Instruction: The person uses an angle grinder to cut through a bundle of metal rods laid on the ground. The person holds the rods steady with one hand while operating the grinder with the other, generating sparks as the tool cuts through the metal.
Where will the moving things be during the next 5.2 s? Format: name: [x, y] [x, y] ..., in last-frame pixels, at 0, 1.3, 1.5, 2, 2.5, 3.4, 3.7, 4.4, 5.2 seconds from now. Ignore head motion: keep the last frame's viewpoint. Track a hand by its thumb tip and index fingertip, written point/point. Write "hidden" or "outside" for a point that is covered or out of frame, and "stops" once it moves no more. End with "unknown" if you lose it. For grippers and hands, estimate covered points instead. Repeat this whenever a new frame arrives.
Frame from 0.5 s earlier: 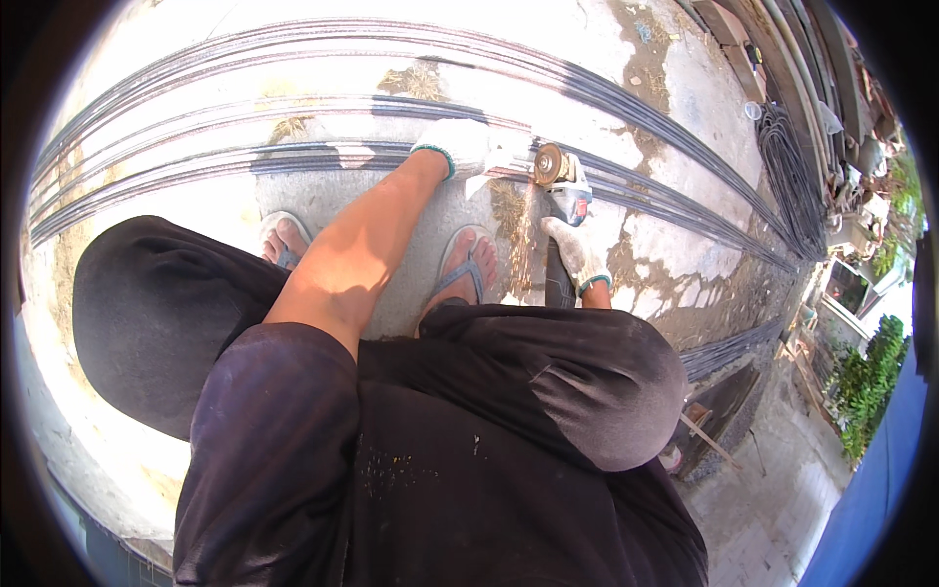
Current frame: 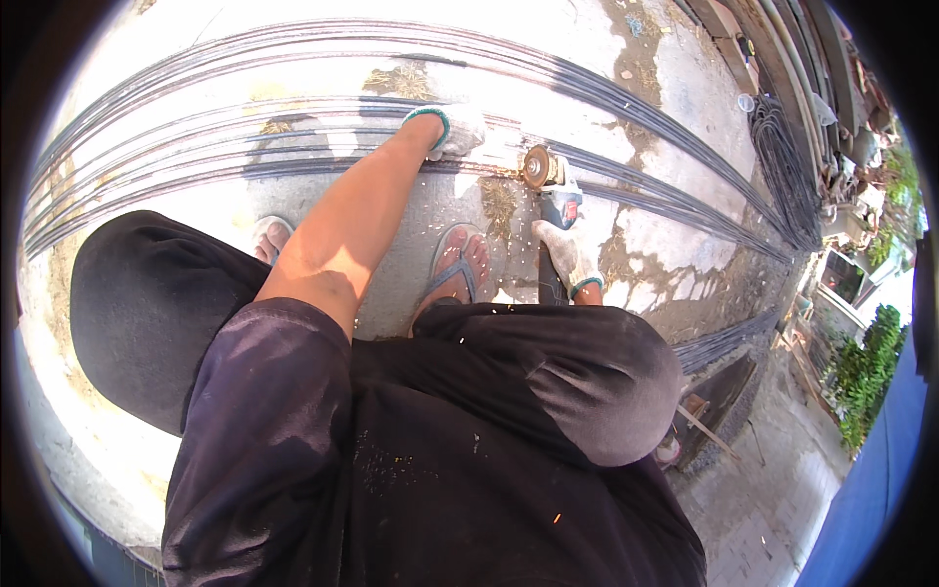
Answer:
blue angle grinder: [556, 208] [568, 204] [557, 204] [627, 245] [592, 249] [554, 223] [553, 222] [561, 202] [561, 208]
bundle of thin metal rods: [384, 148] [395, 148] [386, 150] [407, 144] [399, 158] stops
left hand: [461, 150]/[460, 150] [473, 149]/[472, 153] [463, 152]/[460, 151] [512, 134]/[498, 130] [465, 169]/[463, 163] [496, 169]/[471, 163] [496, 170]/[477, 162] [500, 172]/[493, 158] [502, 162]/[486, 155]
right hand: [542, 224]/[555, 219] [547, 221]/[563, 209] [536, 221]/[545, 217] [612, 245]/[611, 248] [573, 258]/[571, 263] [536, 241]/[542, 246] [537, 243]/[543, 246] [544, 224]/[551, 225] [544, 229]/[550, 230]

